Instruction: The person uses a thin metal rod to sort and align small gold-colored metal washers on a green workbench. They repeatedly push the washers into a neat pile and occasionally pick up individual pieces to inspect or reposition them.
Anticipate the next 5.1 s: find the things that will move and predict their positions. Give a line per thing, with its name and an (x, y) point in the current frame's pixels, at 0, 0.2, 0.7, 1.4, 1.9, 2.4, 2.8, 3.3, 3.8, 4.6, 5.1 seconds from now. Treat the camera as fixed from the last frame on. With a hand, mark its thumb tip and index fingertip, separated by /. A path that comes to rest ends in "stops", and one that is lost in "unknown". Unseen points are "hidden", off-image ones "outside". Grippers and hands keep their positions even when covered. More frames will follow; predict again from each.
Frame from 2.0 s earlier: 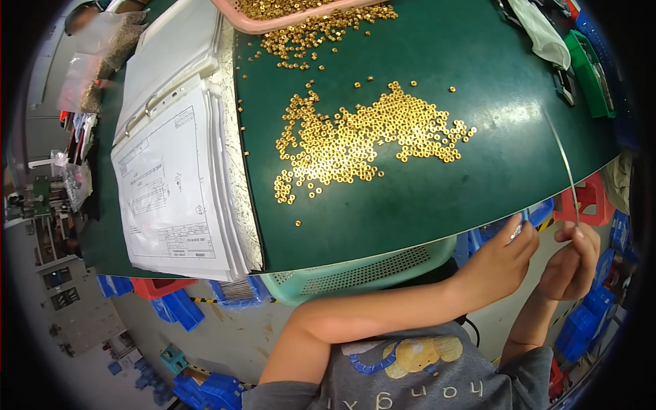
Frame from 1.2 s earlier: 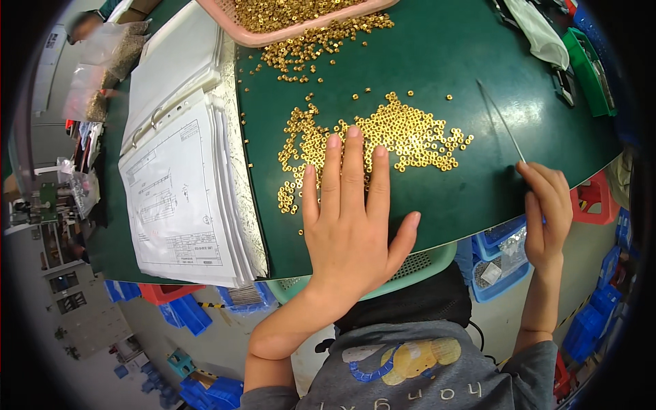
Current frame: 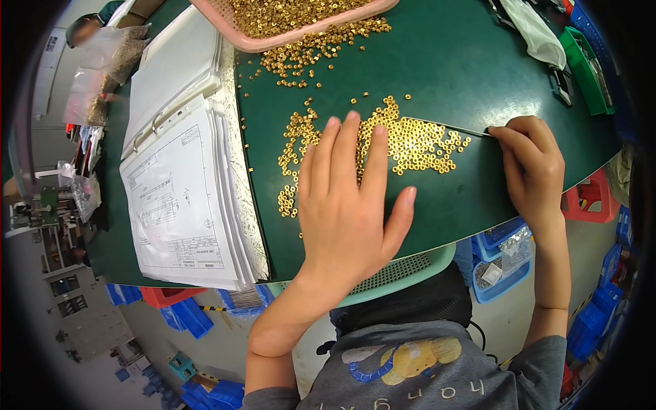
thin metal rod: (446, 125) (446, 125) (450, 123) (435, 124) (411, 144) (392, 163) (399, 162) (425, 141) (420, 137) (479, 137) (501, 121)
pile of gold washers: (369, 141) (381, 141) (373, 138) (369, 141) (348, 164) (345, 171) stops
left hand: (402, 192)/(380, 130) (414, 178)/(398, 117) (407, 180)/(392, 123) (364, 186)/(351, 145) (324, 224)/(324, 199) (327, 225)/(328, 202) (326, 225)/(327, 203) (337, 232)/(341, 215) (338, 240)/(342, 222) (341, 269)/(350, 256) (343, 291)/(349, 278)
right hand: (507, 140)/(499, 131) (506, 139)/(500, 131) (507, 138)/(502, 130) (501, 144)/(489, 127) (481, 173)/(465, 151) (451, 219)/(439, 191) (455, 206)/(446, 188) (476, 190)/(466, 174) (470, 186)/(464, 170) (516, 175)/(517, 172) (520, 170)/(521, 166)

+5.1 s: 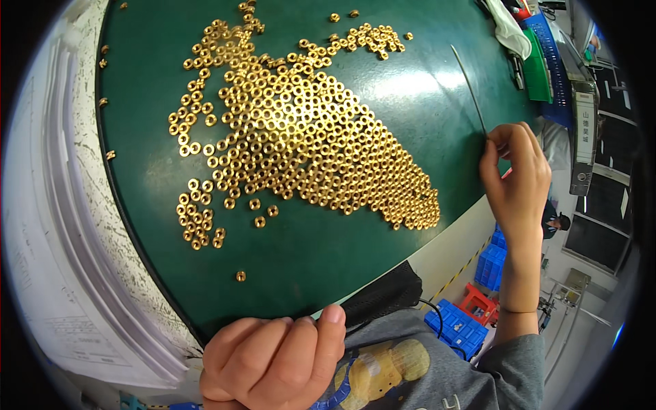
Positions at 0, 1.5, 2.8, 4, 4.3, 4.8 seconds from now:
thin metal rod: (473, 92) (456, 93) (447, 73) (421, 48) stops
right hand: (492, 144)/(498, 141) (485, 141)/(484, 126) (487, 144)/(474, 129) (414, 159)/(395, 135) (405, 158)/(392, 143) (400, 160)/(388, 145)

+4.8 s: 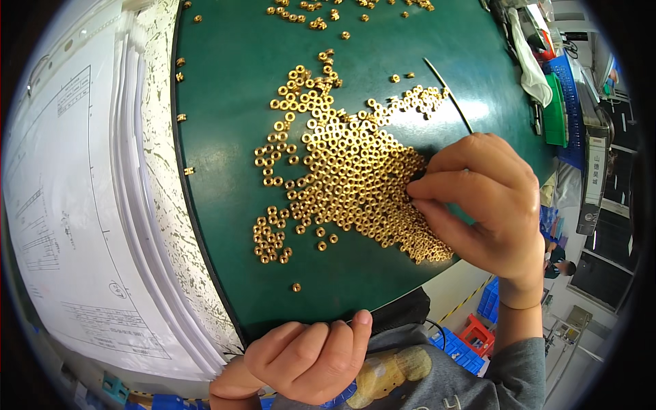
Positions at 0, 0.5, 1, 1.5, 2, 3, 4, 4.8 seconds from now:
thin metal rod: (459, 110) (459, 110) (459, 110) (459, 110) (459, 110) (459, 110) (491, 113) (464, 210)
left hand: (352, 329)/(362, 315) (353, 330)/(362, 316) (354, 328)/(363, 314) (354, 326)/(362, 314) (352, 326)/(359, 312) (345, 323)/(356, 309) (233, 343)/(207, 333) (240, 326)/(222, 294)
right hand: (429, 203)/(423, 192) (426, 204)/(422, 191) (428, 196)/(430, 187) (427, 195)/(430, 190) (460, 197)/(465, 189) (527, 213)/(526, 227) (506, 156)/(511, 152) (481, 237)/(480, 220)

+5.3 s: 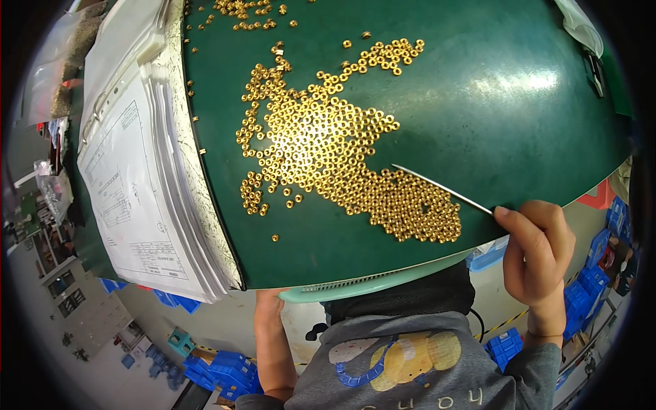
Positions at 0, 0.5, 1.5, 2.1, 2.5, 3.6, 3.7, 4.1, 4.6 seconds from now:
thin metal rod: (444, 188) (433, 213) (385, 259) (442, 110) (407, 112) (390, 165) (393, 166) (360, 170) (330, 183)
pile of gold washers: (326, 149) (327, 146) (330, 138) (330, 138) (335, 133) (334, 142) (335, 142) (333, 138) (322, 117)
left hand: (287, 286)/(279, 256) (287, 284)/(281, 258) (295, 284)/(291, 258) (296, 271)/(290, 252) stops
right hand: (516, 238)/(502, 206) (512, 244)/(495, 219) (480, 264)/(459, 253) (541, 150)/(527, 133) (518, 132)/(505, 119) (510, 170)/(492, 157) (512, 170)/(494, 157) (490, 169)/(468, 152) (470, 177)/(439, 158)

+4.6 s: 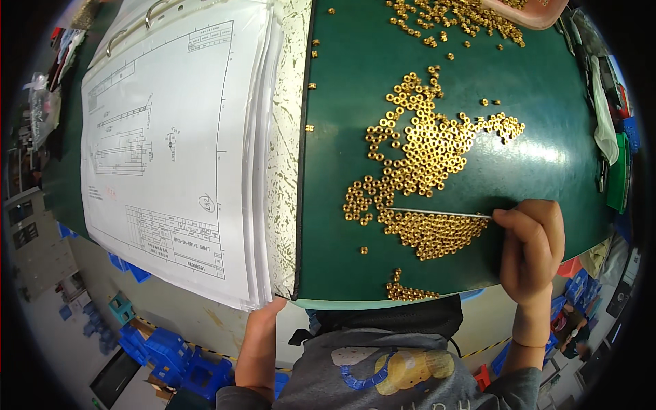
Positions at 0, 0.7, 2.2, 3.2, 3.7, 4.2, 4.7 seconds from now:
thin metal rod: (441, 212) (427, 211) (424, 210) (405, 230) (397, 268) (394, 276) (394, 296)
mint green plastic basket: (369, 305) (371, 304) (375, 295) (380, 289) (378, 289) (376, 284) (378, 289)
left hand: (283, 274)/(281, 257) (286, 269)/(282, 253) (300, 278)/(294, 253) (305, 283)/(298, 248) (296, 280)/(297, 252) (297, 274)/(301, 255) (299, 275)/(292, 250)
right hand: (509, 230)/(502, 212) (498, 232)/(494, 206) (502, 221)/(492, 205) (489, 230)/(471, 212) (475, 269)/(459, 255) (469, 285)/(457, 271) (465, 293)/(455, 282)

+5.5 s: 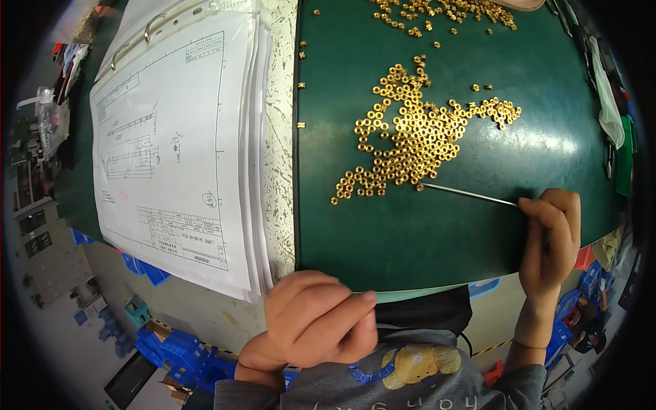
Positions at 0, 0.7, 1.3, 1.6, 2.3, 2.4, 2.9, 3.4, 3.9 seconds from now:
thin metal rod: (472, 195) (477, 196) (499, 176) (497, 173) (588, 192) (576, 186) (575, 146) (594, 160) (594, 160)
left hand: (363, 303)/(372, 292) (403, 220)/(418, 190) (396, 234)/(415, 192) (393, 240)/(423, 199) (514, 319)/(516, 312) (509, 316)/(511, 310) (495, 337)/(487, 319) (447, 243)/(387, 142) (451, 271)/(422, 176)
right hand: (532, 216)/(528, 203) (537, 218)/(534, 206) (548, 205)/(545, 197) (548, 202)/(545, 195) (602, 242)/(602, 230) (595, 236)/(593, 225) (584, 173)/(587, 151) (404, 176)/(400, 74) (446, 251)/(460, 142)

